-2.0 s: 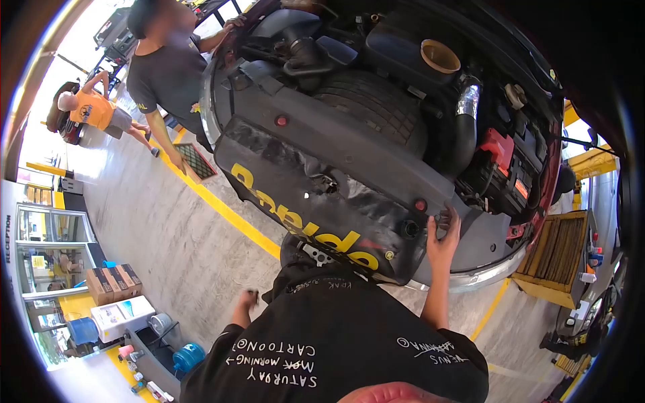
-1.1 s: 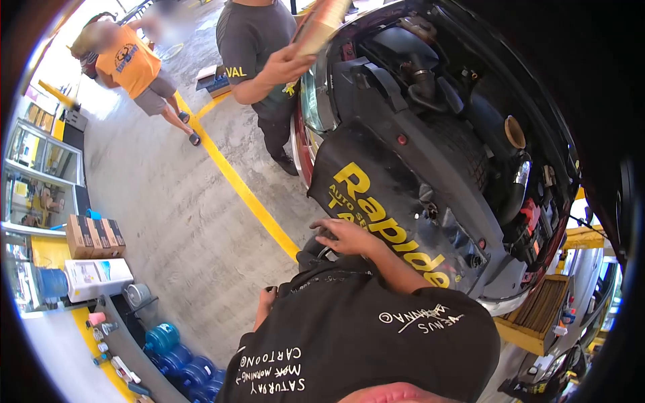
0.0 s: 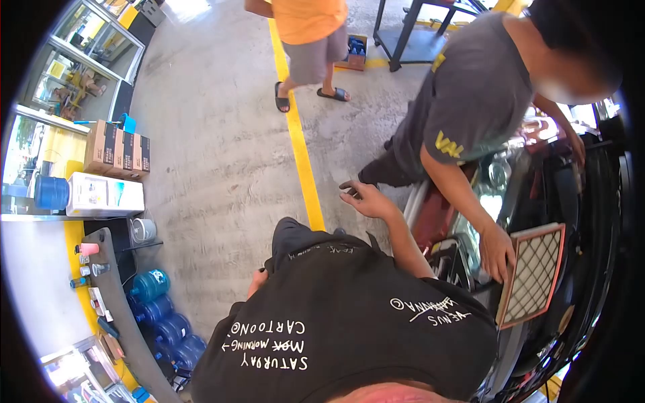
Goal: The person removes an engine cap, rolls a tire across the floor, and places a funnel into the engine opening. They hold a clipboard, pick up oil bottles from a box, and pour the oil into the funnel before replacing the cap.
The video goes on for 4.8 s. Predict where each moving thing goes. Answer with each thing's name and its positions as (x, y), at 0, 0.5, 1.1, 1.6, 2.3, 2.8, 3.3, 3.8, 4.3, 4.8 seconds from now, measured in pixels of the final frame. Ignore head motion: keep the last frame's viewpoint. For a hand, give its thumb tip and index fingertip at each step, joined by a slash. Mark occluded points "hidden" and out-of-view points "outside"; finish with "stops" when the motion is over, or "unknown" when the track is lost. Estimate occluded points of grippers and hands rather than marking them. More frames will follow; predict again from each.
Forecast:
clipboard with inspection forms: (324, 39) (324, 39) (324, 39) (324, 39) (324, 39) (325, 29) (326, 5) (315, 6) (317, 15) (300, 27)
cardboard box of oil bottles: (353, 52) (353, 52) (353, 52) (353, 52) (353, 52) (353, 52) (340, 51) (339, 56) (316, 88) (308, 189)
blue oil bottle: hidden hidden hidden hidden (341, 27) (341, 27) (333, 32) (331, 37) (313, 64) hidden
blue oil bottle: hidden hidden hidden hidden (346, 24) (346, 24) (339, 32) (338, 37) (320, 61) hidden
left hand: (266, 268)/(266, 271) (220, 175)/(222, 179) (215, 93)/(215, 99) (250, 28)/(247, 32) (330, 24)/(331, 23) (327, 19)/(325, 19) outside outside outside (306, 10)/(304, 10)
right hand: (343, 196)/(345, 189) (308, 149)/(313, 148) (280, 100)/(283, 107) (306, 37)/(307, 41) (316, 52)/(315, 55) (309, 52)/(307, 54) (321, 54)/(320, 60) (324, 60)/(320, 62) (313, 95)/(310, 98) (225, 108)/(223, 113)

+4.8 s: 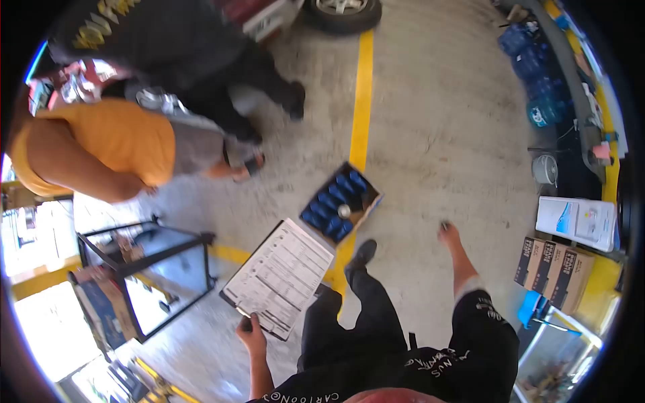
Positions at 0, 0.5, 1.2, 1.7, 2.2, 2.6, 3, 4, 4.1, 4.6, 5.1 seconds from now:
clipboard with inspection forms: (279, 279) (303, 194) (274, 77) outside outside outside outside outside outside outside outside
left hand: (253, 314)/(258, 319) (247, 229)/(251, 238) (249, 90)/(250, 103) outside outside outside outside outside outside outside outside
right hand: (439, 225)/(442, 223) (451, 301)/(446, 304) (432, 149)/(435, 149) (493, 134)/(488, 137) (479, 35)/(478, 41) outside outside outside outside outside outside

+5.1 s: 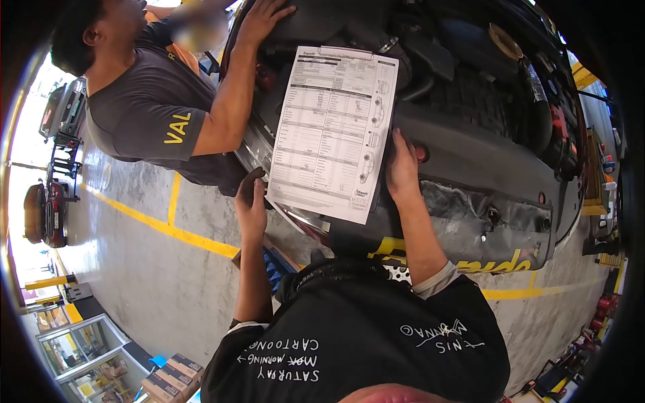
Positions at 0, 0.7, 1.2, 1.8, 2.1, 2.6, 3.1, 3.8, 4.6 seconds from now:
clipboard with inspection forms: (333, 133) (349, 158) (347, 163) (349, 186) (300, 255) (305, 248) (314, 251) (313, 251) (284, 256)
blue oil bottle: hidden hidden hidden (289, 279) (289, 279) (289, 279) (289, 279) (284, 279) (272, 280)
blue oil bottle: hidden hidden hidden (284, 271) (284, 271) (284, 271) (287, 267) (279, 267) (263, 268)
blue bottle cap with white liner: hidden hidden hidden hidden hidden (288, 265) (291, 264) (284, 266) (264, 265)
left hand: (258, 180)/(260, 173) (285, 187)/(294, 182) (300, 204)/(305, 195) (286, 247)/(299, 240) (285, 309)/(287, 311) (280, 282)/(277, 273) (286, 281)/(281, 267) (279, 282)/(274, 271) (268, 283)/(261, 276)
right hand: (397, 132)/(386, 125) (397, 123)/(385, 119) (397, 120)/(392, 120) (411, 165)/(402, 156) (320, 240)/(319, 235) (313, 239)/(313, 237) (324, 247)/(323, 244) (320, 247)/(324, 244) (276, 254)/(278, 243)

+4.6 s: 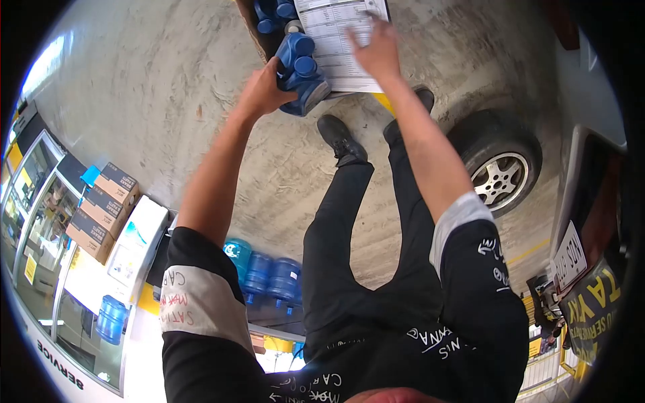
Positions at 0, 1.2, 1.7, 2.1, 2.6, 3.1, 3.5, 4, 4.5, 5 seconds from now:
blue oil bottle: (304, 89) outside hidden hidden hidden hidden hidden hidden hidden hidden
blue oil bottle: (294, 49) outside outside hidden hidden hidden hidden hidden hidden hidden
left hand: (292, 93)/(280, 67) outside unknown
right hand: (347, 32)/(368, 12) outside outside unknown

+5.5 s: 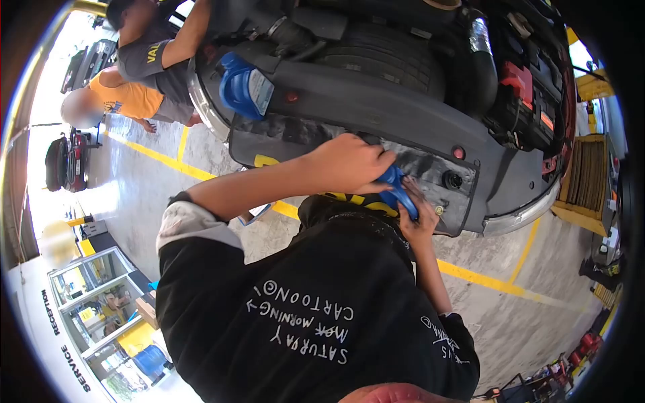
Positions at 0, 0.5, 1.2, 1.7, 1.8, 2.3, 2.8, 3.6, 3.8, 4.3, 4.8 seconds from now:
blue oil bottle: (394, 189) (389, 191) (407, 170) (414, 164) (410, 164) (388, 190) (394, 193) (393, 194) (393, 192) (404, 205) (392, 191)
blue bottle cap with white liner: (381, 169) (373, 160) (323, 103) stops
silver foil bottle seal: hidden hidden (425, 130) (452, 113) (441, 118) (381, 171) (369, 181) (372, 176) (377, 174) (382, 172) (386, 170)
left hand: (382, 189)/(385, 162) (369, 179)/(370, 158) (331, 111)/(318, 96) (338, 113)/(337, 104) (346, 115)/(351, 110) (366, 174)/(372, 163) (375, 183)/(390, 182) (373, 180)/(395, 177) (374, 177)/(389, 167) (373, 192)/(374, 186) (374, 177)/(373, 165)
right hand: (401, 199)/(405, 187) (393, 193)/(400, 180) (430, 173)/(435, 167) (445, 166)/(447, 159) (436, 168)/(441, 163) (397, 200)/(398, 185) (401, 205)/(403, 188) (401, 200)/(401, 184) (400, 200)/(401, 184) (398, 200)/(402, 185) (395, 197)/(403, 178)

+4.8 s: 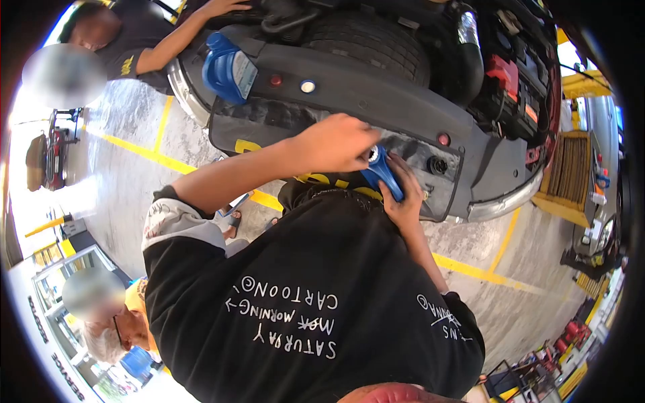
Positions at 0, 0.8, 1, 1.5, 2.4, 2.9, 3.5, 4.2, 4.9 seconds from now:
blue oil bottle: (381, 173) (387, 165) (391, 164) (435, 116) (461, 4) (464, 5) (470, 6) (474, 3) (474, 0)
silver foil bottle seal: (371, 154) (354, 158) (325, 127) (319, 138) stops
left hand: (363, 157)/(363, 145) (359, 160)/(354, 157) (327, 131)/(322, 132) (308, 125)/(305, 124) (288, 123)/(282, 116) stops
right hand: (383, 179)/(392, 159) (393, 174)/(400, 154) (400, 173)/(408, 156) (453, 127)/(460, 123) outside outside outside outside outside

